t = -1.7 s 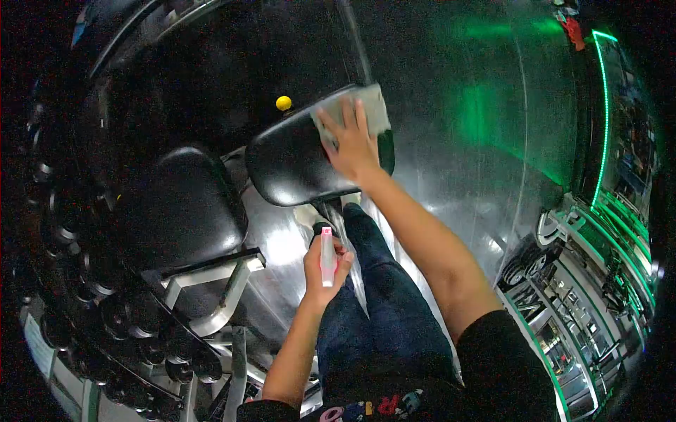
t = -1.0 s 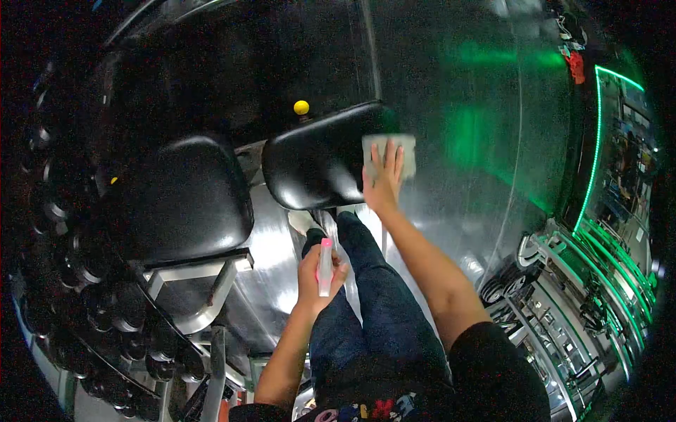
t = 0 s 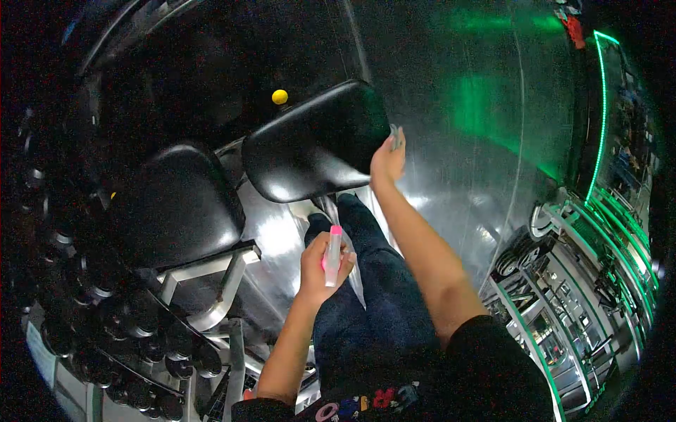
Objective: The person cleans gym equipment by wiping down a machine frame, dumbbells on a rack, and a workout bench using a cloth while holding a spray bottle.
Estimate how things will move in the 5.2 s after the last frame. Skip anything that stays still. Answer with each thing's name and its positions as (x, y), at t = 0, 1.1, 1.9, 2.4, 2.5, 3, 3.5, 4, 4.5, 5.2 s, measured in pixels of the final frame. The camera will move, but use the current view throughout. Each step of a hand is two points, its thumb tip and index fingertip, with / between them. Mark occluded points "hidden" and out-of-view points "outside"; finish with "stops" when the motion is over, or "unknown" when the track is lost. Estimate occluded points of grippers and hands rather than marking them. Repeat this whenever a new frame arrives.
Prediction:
grey cleaning cloth: (395, 137) (378, 118) (361, 172) (392, 152) (411, 155) (321, 99) (381, 76) (376, 165) (276, 232) (197, 342)
spray bottle with pink nozzle: (333, 256) (326, 275) (326, 277) (300, 289) (304, 290) (306, 294) (303, 289) (305, 292) (242, 334) (205, 368)
left hand: (351, 254)/(341, 246) (346, 272)/(335, 267) (347, 273)/(336, 267) (323, 283)/(312, 277) (325, 284)/(315, 278) (326, 288)/(315, 281) (322, 284)/(310, 275) (324, 288)/(312, 282) (255, 331)/(246, 323) (210, 369)/(205, 362)
right hand: (388, 137)/(400, 127) (346, 135)/(351, 109) (326, 191)/(320, 164) (385, 191)/(366, 184) (415, 181)/(400, 167) (293, 125)/(301, 108) (359, 94)/(362, 84) (373, 177)/(375, 161) (287, 224)/(286, 218) (194, 351)/(192, 325)

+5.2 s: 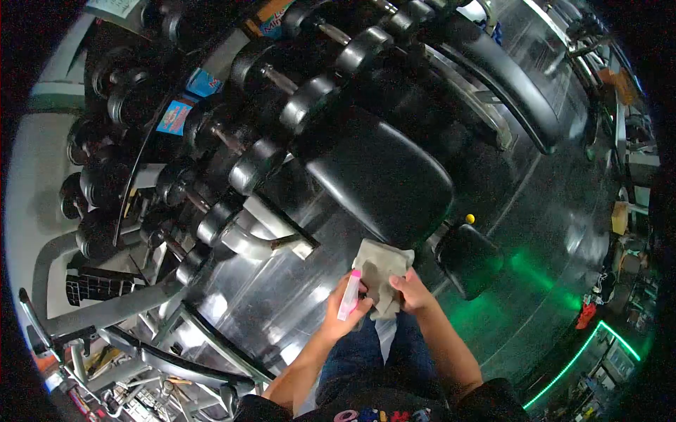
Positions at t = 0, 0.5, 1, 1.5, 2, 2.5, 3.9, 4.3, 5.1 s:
grey cleaning cloth: (381, 273) (414, 239) (407, 193) (316, 110) (288, 104) (286, 103) (352, 77) (338, 42) (244, 45)
spray bottle with pink nozzle: (350, 294) (387, 267) (340, 221) (266, 157) (251, 159) (247, 160) (267, 74) (247, 81) (286, 101)
left hand: (371, 301)/(362, 291) (405, 273)/(395, 261) (361, 216)/(351, 211) (286, 147)/(279, 147) (268, 150)/(263, 149) (262, 151)/(257, 150) (278, 58)/(276, 64) (258, 66)/(251, 72) (302, 88)/(293, 92)
right hand: (388, 277)/(382, 258) (415, 245)/(411, 230) (411, 199)/(407, 183) (317, 108)/(317, 102) (282, 99)/(292, 95) (282, 97)/(291, 94) (352, 70)/(355, 68) (338, 33)/(347, 36) (245, 62)/(235, 55)

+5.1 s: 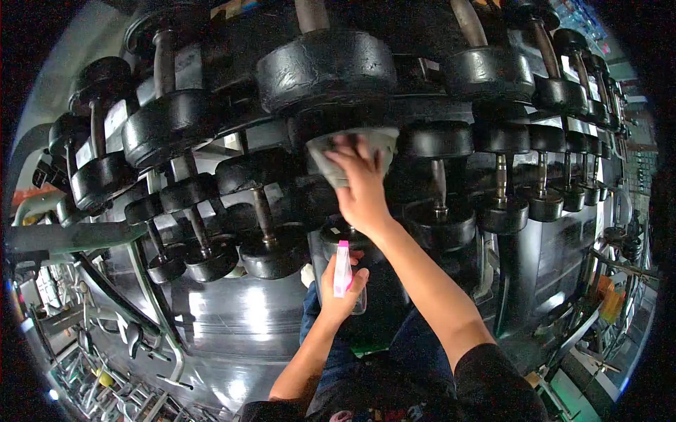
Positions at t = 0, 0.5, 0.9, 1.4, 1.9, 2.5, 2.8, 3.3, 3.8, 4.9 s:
grey cleaning cloth: (353, 151) (359, 157) (321, 147) (338, 141) (316, 126) (364, 147) (348, 140) (319, 168) (422, 212) (349, 202)
left hand: (366, 272)/(355, 264) (369, 277)/(357, 266) (371, 279)/(361, 270) (371, 278)/(360, 269) (370, 276)/(358, 262) (367, 275)/(355, 260) (370, 276)/(359, 270) (370, 279)/(358, 267) (365, 280)/(357, 280) (367, 276)/(359, 274)
right hand: (338, 179)/(333, 155) (361, 185)/(348, 157) (319, 179)/(303, 165) (326, 182)/(308, 164) (309, 135)/(324, 123) (361, 159)/(364, 139) (342, 159)/(337, 140) (333, 209)/(327, 202) (433, 208)/(424, 202) (346, 216)/(348, 207)

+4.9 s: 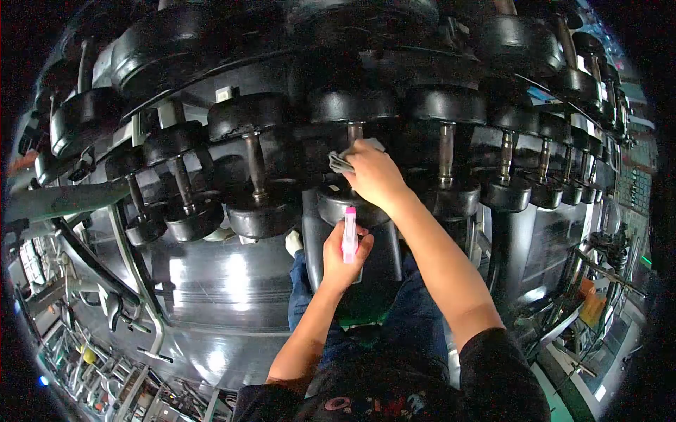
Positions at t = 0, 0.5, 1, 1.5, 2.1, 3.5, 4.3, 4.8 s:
grey cleaning cloth: (354, 156) (381, 142) (376, 162) (377, 179) (441, 227) (341, 187) (377, 181) (359, 190)
spray bottle with pink nozzle: (350, 236) (348, 237) (348, 239) (347, 241) (358, 274) (319, 299) (330, 293) (325, 297)
left hand: (369, 239)/(360, 235) (367, 238)/(359, 235) (368, 241)/(359, 235) (367, 242)/(358, 236) (373, 277)/(360, 276) (335, 291)/(329, 287) (348, 288)/(340, 281) (342, 291)/(334, 283)
right hand: (350, 171)/(352, 162) (374, 156)/(377, 145) (381, 174)/(385, 164) (385, 183)/(390, 183) (450, 231)/(442, 223) (319, 223)/(320, 212) (362, 193)/(369, 189) (345, 222)/(335, 202)

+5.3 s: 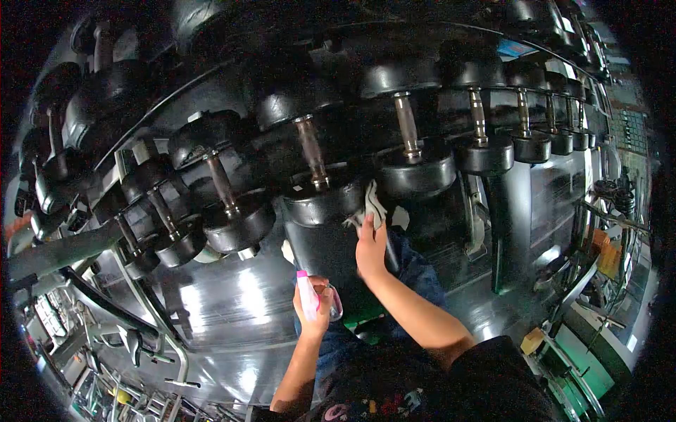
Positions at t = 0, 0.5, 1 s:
grey cleaning cloth: (370, 208) (316, 231) (362, 245)
spray bottle with pink nozzle: (311, 296) (313, 305) (298, 336)
left hand: (328, 289)/(320, 283) (331, 296)/(323, 291) (314, 325)/(306, 319)
right hand: (365, 215)/(364, 204) (335, 218)/(326, 212) (381, 238)/(368, 230)

